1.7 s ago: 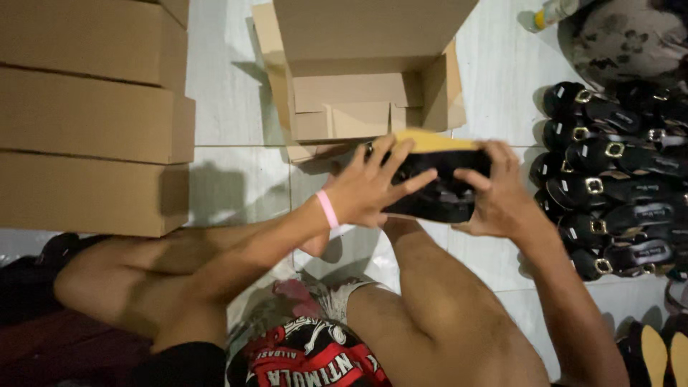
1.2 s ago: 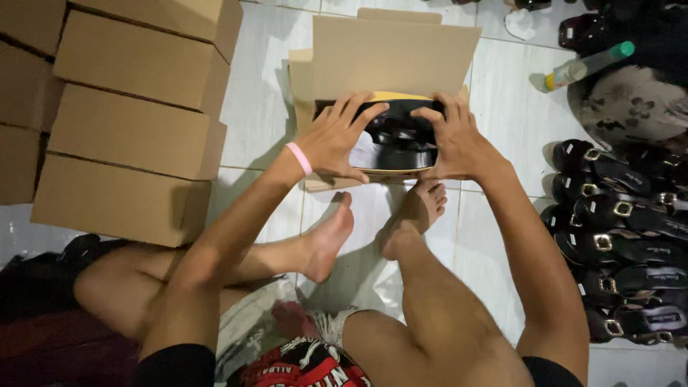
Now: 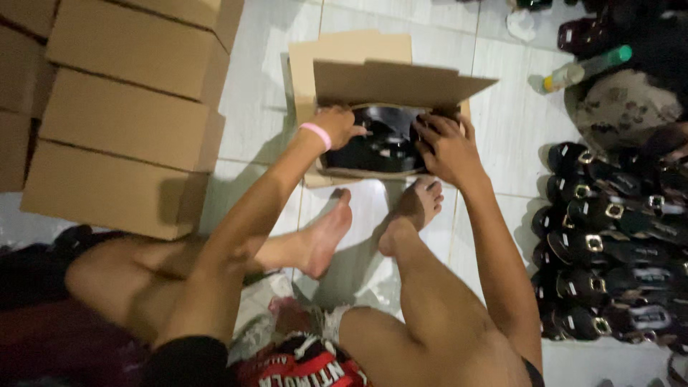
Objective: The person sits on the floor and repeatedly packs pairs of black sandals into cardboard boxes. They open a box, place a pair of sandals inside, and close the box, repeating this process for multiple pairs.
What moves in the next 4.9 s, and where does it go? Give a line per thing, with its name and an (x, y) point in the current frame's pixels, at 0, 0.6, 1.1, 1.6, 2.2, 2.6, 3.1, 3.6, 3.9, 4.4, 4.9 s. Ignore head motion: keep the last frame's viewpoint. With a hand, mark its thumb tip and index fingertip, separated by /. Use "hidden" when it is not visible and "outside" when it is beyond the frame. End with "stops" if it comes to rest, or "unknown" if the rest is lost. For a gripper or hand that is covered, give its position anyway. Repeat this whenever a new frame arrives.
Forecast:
brown cardboard shoe box: (389, 124) (389, 124) (382, 126) (384, 127) (375, 113) (376, 126) (379, 125) (379, 124) (332, 119) outside outside
left hand: (366, 124)/(352, 113) (310, 139)/(298, 100) (322, 152)/(324, 107) (343, 160)/(324, 101) (346, 156)/(324, 98) (338, 160)/(341, 130) (354, 175)/(360, 159) (349, 175)/(352, 157) (355, 177)/(316, 158) outside outside
right hand: (419, 143)/(416, 124) (455, 155)/(466, 122) (425, 171)/(437, 116) (415, 160)/(440, 126) (378, 76)/(374, 28) (410, 178)/(390, 150) (415, 183)/(397, 158) (406, 180)/(404, 131) (372, 165)/(371, 91) (342, 214)/(324, 174) (350, 221)/(339, 187)

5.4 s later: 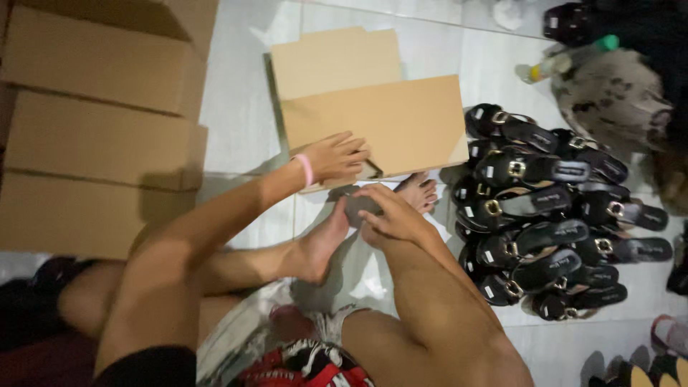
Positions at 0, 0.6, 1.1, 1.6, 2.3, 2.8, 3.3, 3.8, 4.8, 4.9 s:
brown cardboard shoe box: (365, 113) (371, 150) (382, 141) (381, 145) (381, 154) (385, 127) (385, 121) stops
pair of black wedge sandals: (529, 170) (529, 170) (529, 170) (529, 170) (529, 170) (529, 170) (529, 170) (488, 206) (382, 211) (385, 209)
left hand: (354, 172)/(360, 166) (302, 136)/(286, 98) (337, 151)/(346, 142) (336, 143)/(337, 128) (341, 140)/(327, 119) (302, 66)/(306, 79) (340, 186)/(333, 176) (416, 222)/(405, 183) (360, 210)/(367, 176) (360, 210)/(367, 176)
right hand: (362, 214)/(358, 191) (381, 158)/(401, 156) (423, 145)/(440, 135) (423, 154)/(410, 148) (410, 147)/(430, 116) (420, 181)/(421, 153) (476, 203)/(530, 182) (471, 231)/(496, 213) (399, 246)/(402, 224) (404, 254)/(405, 220)

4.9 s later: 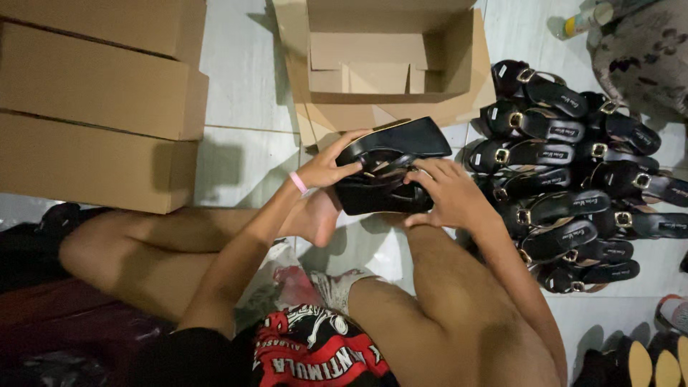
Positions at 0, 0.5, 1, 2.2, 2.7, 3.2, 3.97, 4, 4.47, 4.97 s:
pair of black wedge sandals: (392, 167) (384, 167) (388, 170) (381, 175) (413, 84) (391, 53) (395, 51) (397, 50) (381, 68) (381, 68)
left hand: (366, 168)/(375, 132) (367, 223)/(367, 137) (361, 224)/(379, 156) (358, 221)/(350, 149) (362, 148)/(389, 55) (351, 100)/(371, 5) (362, 42)/outside (361, 47)/(368, 4) (305, 90)/(302, 35) (332, 104)/(313, 36)
right hand: (409, 215)/(412, 180) (415, 207)/(410, 167) (422, 211)/(384, 142) (416, 208)/(384, 142) (440, 136)/(430, 64) (412, 102)/(410, 20) (420, 83)/(419, 50) (423, 79)/(425, 40) (451, 118)/(463, 57) (423, 102)/(443, 40)

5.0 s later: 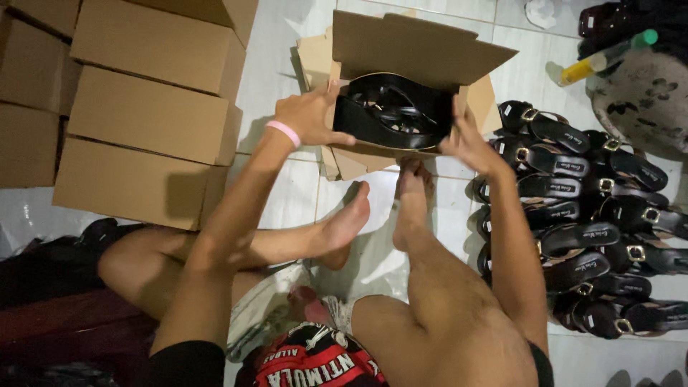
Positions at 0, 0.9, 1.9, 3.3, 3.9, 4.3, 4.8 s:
brown cardboard shoe box: (398, 97) (392, 87) (385, 103) (152, 66) (144, 45) stops
brown cardboard shoe box: hidden hidden hidden (384, 94) (384, 94) (385, 89) (453, 83)
left hand: (349, 138)/(334, 81) (353, 128)/(331, 77) (358, 145)/(367, 131) (173, 60)/(125, 80) (318, 142)/(329, 126) (381, 161)/(407, 152) (345, 199)/(395, 166)
right hand: (432, 138)/(449, 85) (389, 40)/outside (423, 150)/(410, 138) (352, 194)/(346, 147) (348, 216)/(336, 194) (363, 203)/(358, 187) (426, 174)/(433, 170)

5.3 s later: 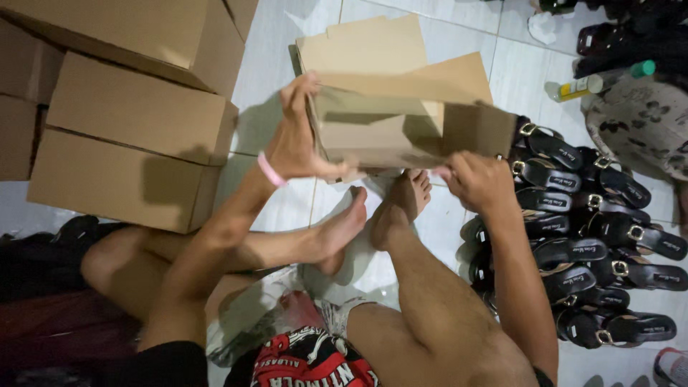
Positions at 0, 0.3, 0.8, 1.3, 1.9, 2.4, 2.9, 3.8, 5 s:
brown cardboard shoe box: (406, 129) (401, 116) (402, 117) (409, 127) (398, 135) (402, 102) (407, 106) stops
pair of black wedge sandals: (546, 143) (546, 143) (546, 143) (546, 143) (546, 143) (546, 143) (541, 145) (544, 179) (412, 190)
left hand: (356, 160)/(317, 85) (350, 123)/(356, 97) (361, 127)/(368, 127) (376, 133)/(371, 110) (315, 75)/(315, 57) (340, 37)/(336, 42) (342, 129)/(322, 86) (402, 169)/(408, 127) (374, 187)/(399, 166)
right hand: (432, 172)/(450, 168) (409, 127)/(435, 113) (435, 145)/(440, 129) (463, 120)/(462, 109) (458, 124)/(478, 115) (447, 155)/(473, 122) (506, 131)/(534, 135) (500, 204)/(538, 201) (445, 234)/(435, 204)

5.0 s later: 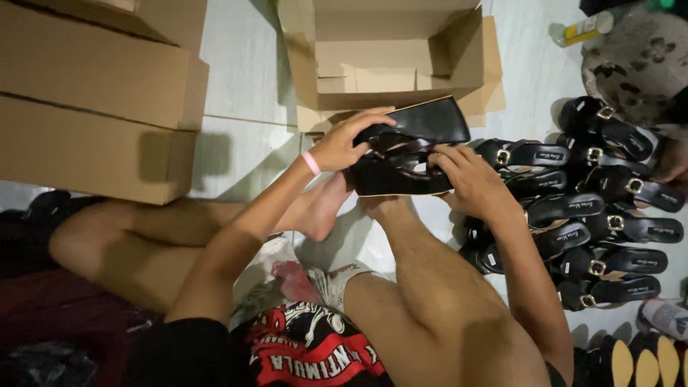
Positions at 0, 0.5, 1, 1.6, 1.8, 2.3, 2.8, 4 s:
brown cardboard shoe box: (392, 54) (392, 54) (392, 54) (392, 54) (392, 54) (392, 54) (392, 54) (402, 73)
pair of black wedge sandals: (406, 148) (414, 151) (413, 155) (418, 143) (438, 53) (415, 60) (409, 74) (384, 94)
left hand: (365, 147)/(392, 121) (387, 209)/(404, 132) (372, 214)/(407, 143) (378, 193)/(400, 115) (379, 125)/(415, 21) (369, 119)/(396, 12) (393, 79)/(394, 28) (329, 105)/(314, 55)
right hand: (443, 194)/(432, 162) (444, 191)/(437, 166) (442, 189)/(421, 128) (452, 176)/(445, 128) (454, 101)/(470, 44) (439, 113)/(449, 22) (434, 81)/(449, 32) (466, 102)/(486, 68)

